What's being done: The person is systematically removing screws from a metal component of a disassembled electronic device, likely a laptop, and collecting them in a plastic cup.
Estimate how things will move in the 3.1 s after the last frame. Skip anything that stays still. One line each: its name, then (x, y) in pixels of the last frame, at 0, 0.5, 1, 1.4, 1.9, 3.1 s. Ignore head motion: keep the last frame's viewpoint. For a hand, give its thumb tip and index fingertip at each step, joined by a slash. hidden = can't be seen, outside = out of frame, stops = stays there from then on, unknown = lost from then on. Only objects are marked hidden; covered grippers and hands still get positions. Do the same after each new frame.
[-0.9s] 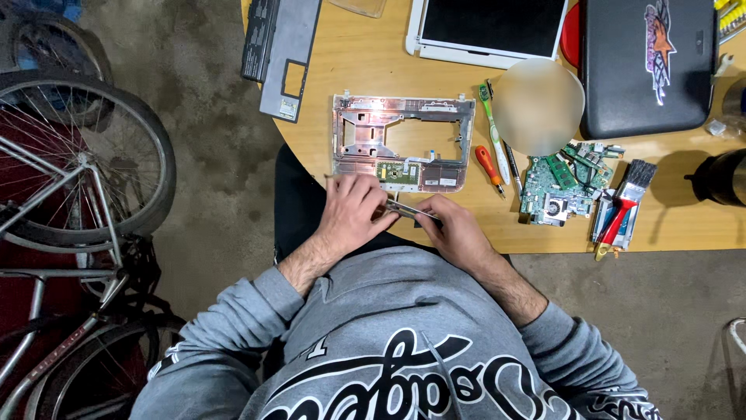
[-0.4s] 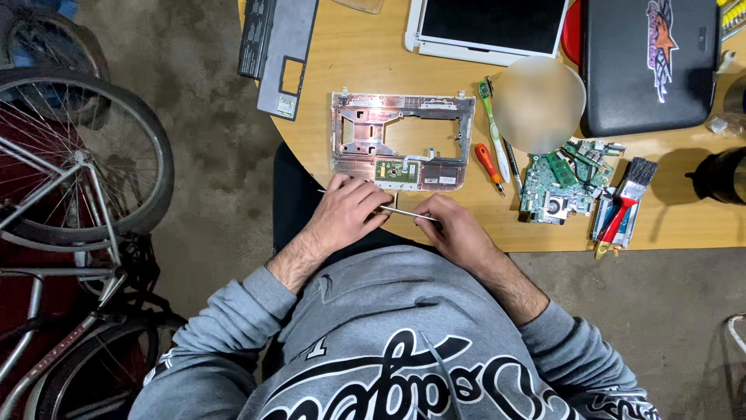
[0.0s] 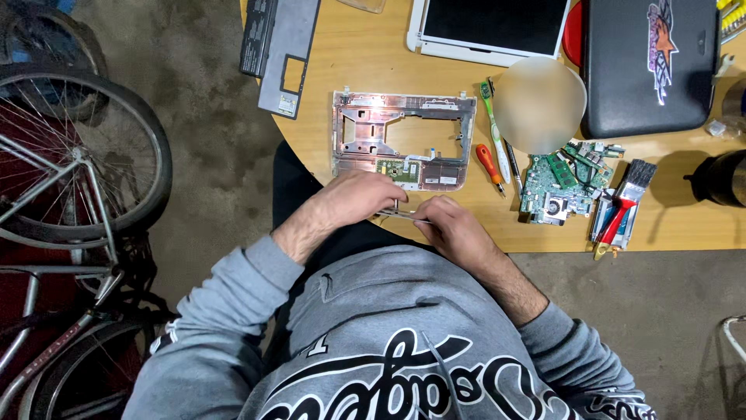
narrow gray metal plate with cutouts: (388, 212) (390, 212) (392, 212) (386, 207) (386, 205) (404, 193)
left hand: (393, 200)/(403, 202) (397, 203)/(398, 205) (391, 198)/(405, 189) (344, 183)/(334, 170) (354, 217)/(347, 186) (370, 186)/(352, 194)
right hand: (416, 221)/(417, 223) (415, 221)/(416, 223) (419, 223)/(419, 226) (426, 220)/(429, 222) (422, 219)/(426, 218) (433, 207)/(448, 206)

